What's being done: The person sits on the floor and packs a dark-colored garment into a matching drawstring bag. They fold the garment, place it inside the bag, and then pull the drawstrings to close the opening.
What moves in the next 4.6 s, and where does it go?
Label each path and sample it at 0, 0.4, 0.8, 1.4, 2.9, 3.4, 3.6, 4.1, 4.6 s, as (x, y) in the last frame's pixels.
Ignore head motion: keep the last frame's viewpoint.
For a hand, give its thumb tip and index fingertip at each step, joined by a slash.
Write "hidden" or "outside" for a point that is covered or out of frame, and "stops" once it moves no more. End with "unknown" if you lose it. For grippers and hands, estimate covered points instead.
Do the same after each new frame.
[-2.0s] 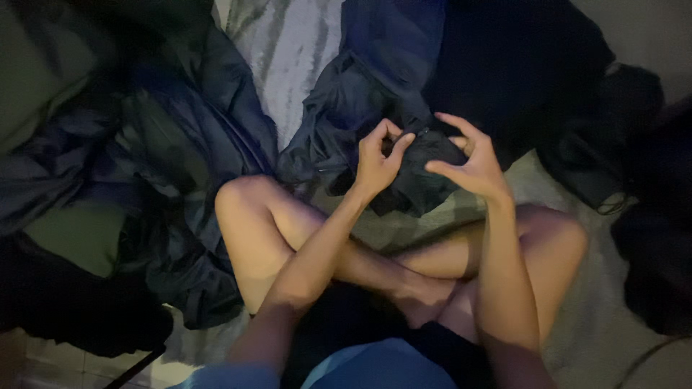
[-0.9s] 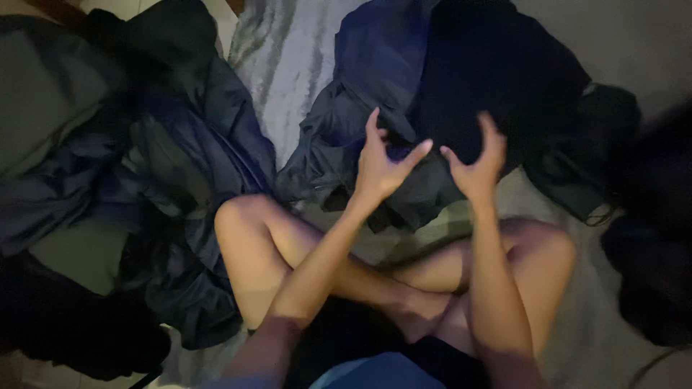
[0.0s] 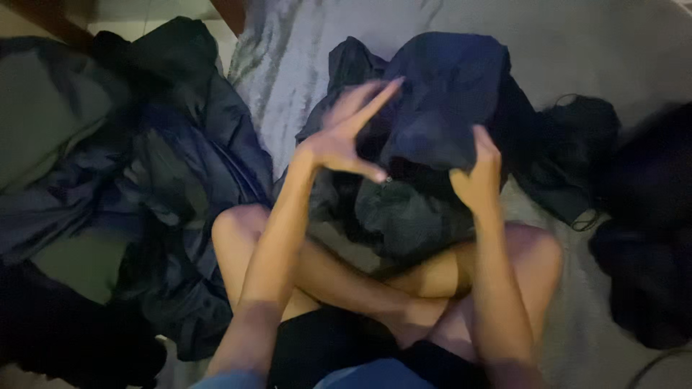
dark navy garment: (422, 140) (420, 164) (446, 176) (403, 157) (383, 155) (391, 164) (387, 167) (388, 161) (386, 159)
left hand: (387, 186)/(397, 83) (393, 213)/(400, 193) (326, 136)/(310, 112) (329, 121)/(319, 118) (321, 89)/(303, 76) (315, 127)/(311, 124) (317, 102)/(320, 95) (318, 121)/(315, 114) (295, 87)/(294, 94)
right hand: (458, 165)/(458, 129) (453, 172)/(484, 137) (554, 59)/(608, 42) (469, 159)/(483, 129) (435, 112)/(435, 102) (486, 127)/(494, 119) (468, 102)/(474, 88) (476, 100)/(483, 88) (466, 132)/(463, 122)

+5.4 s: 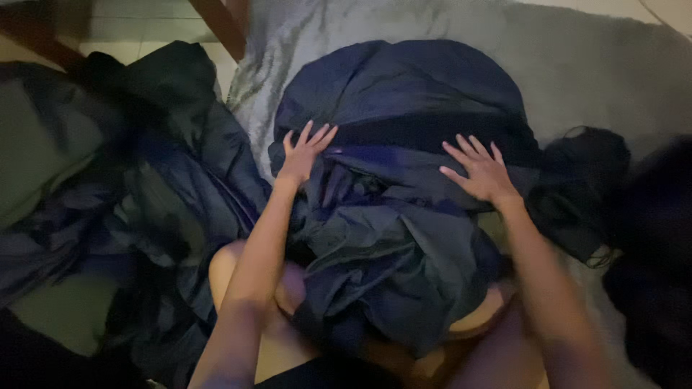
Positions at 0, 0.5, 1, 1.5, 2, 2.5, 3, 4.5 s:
left hand: (325, 147)/(337, 125) (349, 146)/(356, 129) (309, 101)/(309, 96) (320, 80)/(307, 69) (339, 98)/(334, 104) (347, 100)/(344, 92) (338, 111)/(330, 112) (344, 137)/(339, 134)
right hand: (445, 165)/(447, 140) (467, 165)/(458, 131) (496, 114)/(501, 120) (531, 95)/(532, 86) (466, 112)/(466, 108) (458, 116)/(471, 70) (453, 119)/(466, 120) (461, 136)/(461, 127)

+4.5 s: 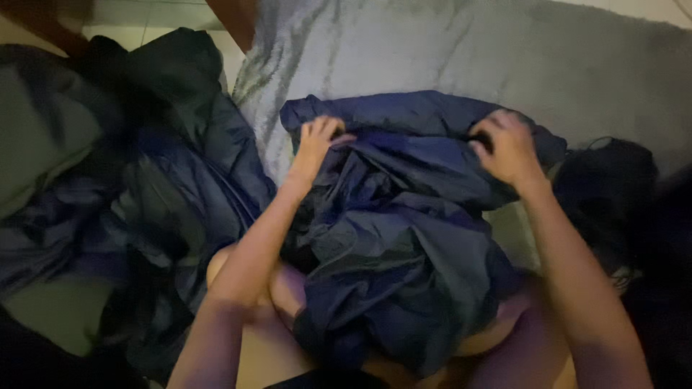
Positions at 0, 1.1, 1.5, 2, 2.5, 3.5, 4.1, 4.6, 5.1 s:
left hand: (350, 140)/(345, 136) (349, 147)/(337, 148) (316, 124)/(303, 118) (329, 138)/(307, 133) (326, 118)/(301, 129) (526, 159)/(517, 136) (429, 136)/(433, 112) (349, 118)/(347, 128) (377, 136)/(385, 110)
right hand: (474, 144)/(474, 134) (458, 180)/(454, 169) (447, 164)/(456, 163) (500, 104)/(521, 108) (494, 129)/(511, 149) (555, 135)/(556, 139) (532, 133)/(540, 139) (564, 126)/(562, 125) (533, 134)/(552, 147)

